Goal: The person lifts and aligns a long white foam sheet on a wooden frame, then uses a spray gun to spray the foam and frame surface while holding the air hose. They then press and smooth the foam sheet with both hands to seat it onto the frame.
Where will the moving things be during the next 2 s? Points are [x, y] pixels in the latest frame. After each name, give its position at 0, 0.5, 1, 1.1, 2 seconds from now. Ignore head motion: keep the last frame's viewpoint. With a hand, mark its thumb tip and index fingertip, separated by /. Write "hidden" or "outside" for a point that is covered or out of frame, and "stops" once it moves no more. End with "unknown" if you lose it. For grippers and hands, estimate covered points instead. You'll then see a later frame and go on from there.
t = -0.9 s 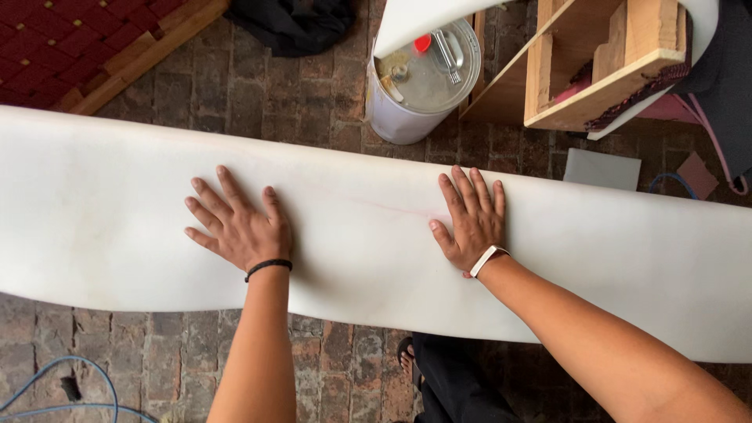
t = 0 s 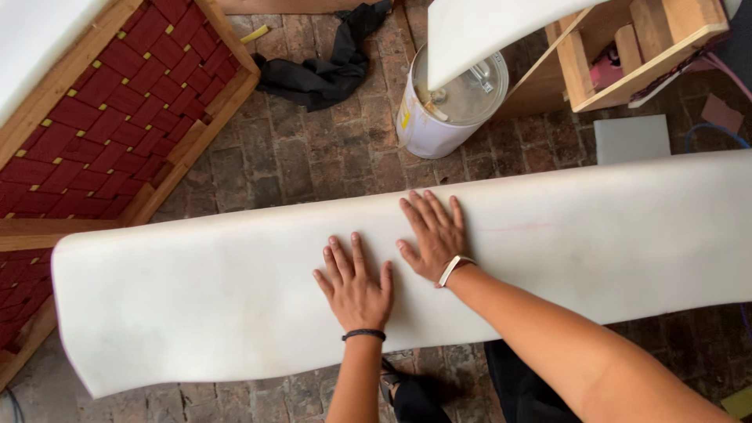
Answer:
left hand: [379, 254]/[338, 230] [219, 250]/[164, 246] [227, 246]/[173, 239] [227, 245]/[174, 238] [180, 264]/[139, 237]
right hand: [403, 242]/[407, 199] [414, 239]/[420, 195] [314, 259]/[322, 210] [293, 261]/[298, 211] [259, 273]/[264, 223]

